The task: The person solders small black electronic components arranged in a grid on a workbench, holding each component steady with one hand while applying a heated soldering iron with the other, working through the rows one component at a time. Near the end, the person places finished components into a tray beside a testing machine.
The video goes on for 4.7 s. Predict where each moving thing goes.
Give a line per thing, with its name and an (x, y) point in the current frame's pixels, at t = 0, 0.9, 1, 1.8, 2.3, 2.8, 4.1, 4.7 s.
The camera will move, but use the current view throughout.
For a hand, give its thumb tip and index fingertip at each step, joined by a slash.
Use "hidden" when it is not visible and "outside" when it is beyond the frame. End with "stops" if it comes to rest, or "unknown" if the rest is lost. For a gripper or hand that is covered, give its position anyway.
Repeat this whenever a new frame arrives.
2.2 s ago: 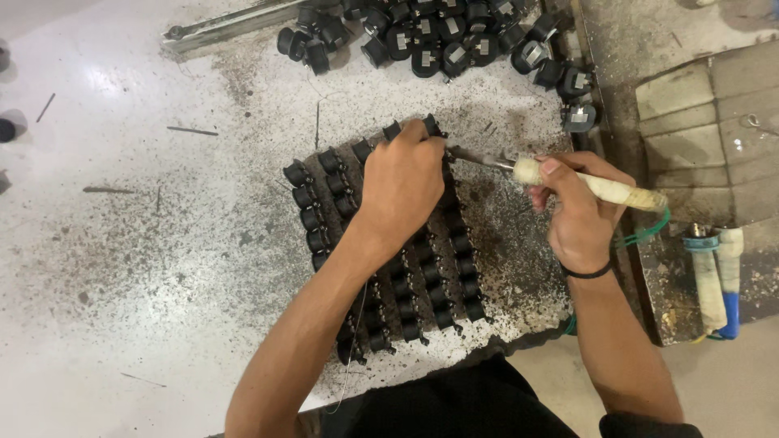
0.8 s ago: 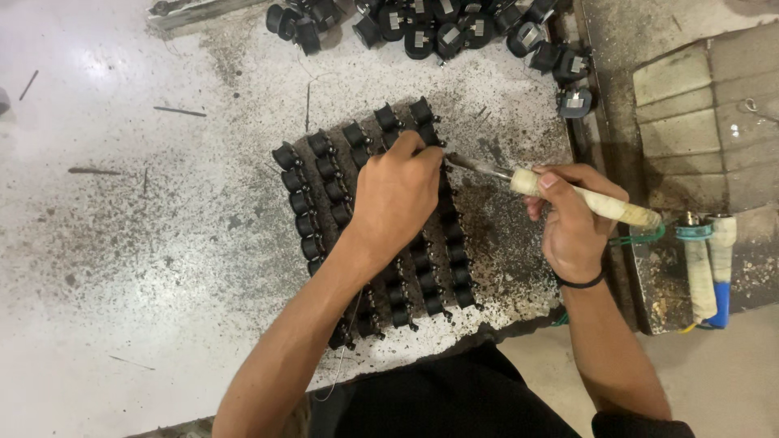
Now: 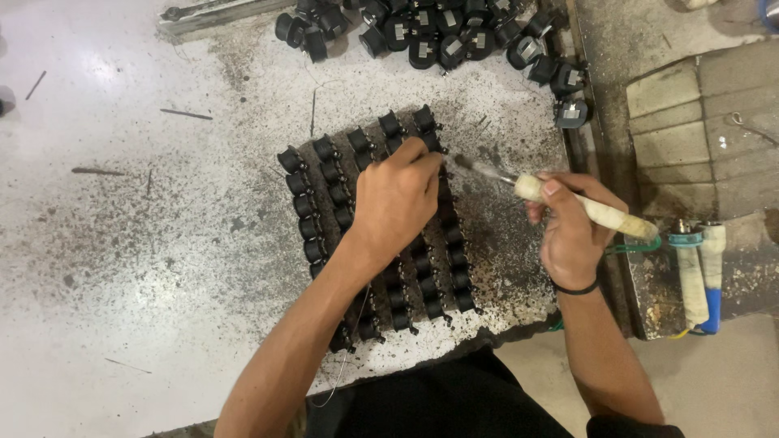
soldering iron with cream taped handle: (560, 198) (554, 222) (554, 222) (559, 220) (570, 242) (559, 235) (559, 245) outside
thin solder wire: (362, 310) (357, 342) (354, 344) (352, 351) hidden hidden hidden hidden
left hand: (431, 170)/(436, 165) (435, 192)/(442, 184) (434, 192)/(441, 183) (434, 191)/(439, 181) (428, 208)/(433, 194) (439, 213)/(443, 202) (434, 212)/(439, 203) (232, 284)/(238, 277)
right hand: (553, 186)/(544, 181) (547, 208)/(537, 202) (547, 208)/(537, 202) (552, 206)/(544, 202) (569, 223)/(563, 218) (551, 218)/(543, 214) (560, 227)/(550, 221) outside/(765, 251)

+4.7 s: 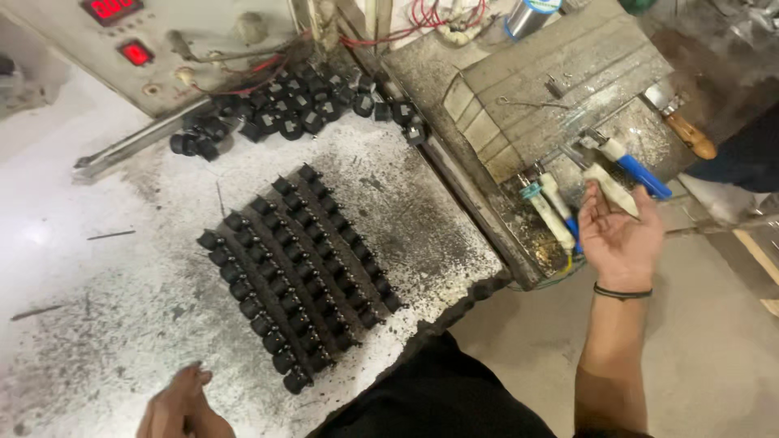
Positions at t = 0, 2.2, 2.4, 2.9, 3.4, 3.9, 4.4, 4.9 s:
soldering iron with cream taped handle: (602, 183) (579, 179) stops
white test probe with red leads: (456, 29) outside (707, 41) outside (476, 238) (452, 257) (460, 248) (441, 235)
left hand: (189, 376)/(192, 367) (195, 290)/(128, 267) (416, 214)/(367, 94) (549, 269)/(562, 264) (515, 384)/(539, 380) (507, 390)/(534, 378) (509, 375)/(536, 363) (510, 365)/(534, 356)
right hand: (643, 188)/(604, 183) outside outside outside (458, 253)/(455, 242) (428, 274)/(430, 267) (430, 270)/(430, 265) (409, 253)/(409, 249)

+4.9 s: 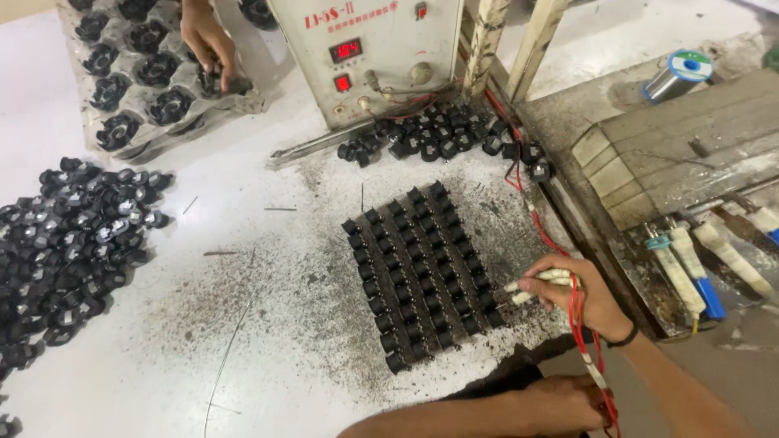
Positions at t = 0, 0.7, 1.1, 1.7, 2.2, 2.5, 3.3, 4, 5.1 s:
white test probe with red leads: (544, 280) (534, 263) (527, 246) (518, 224) (509, 206) (510, 199) (495, 173) (484, 161) (457, 159)
left hand: (611, 431)/(643, 428) (612, 427)/(641, 423) (621, 435)/(643, 416) (623, 437)/(634, 402) (633, 414)/(642, 391) (627, 410)/(635, 375) (639, 412)/(636, 360) (642, 408)/(636, 350) (647, 412)/(637, 353)
right hand: (518, 283)/(517, 280) (510, 267)/(510, 265) (494, 242)/(496, 240) (481, 219)/(479, 218) (468, 200)/(468, 200) (470, 195)/(471, 194) (453, 167)/(455, 168) (434, 151)/(436, 154) (409, 155)/(417, 156)

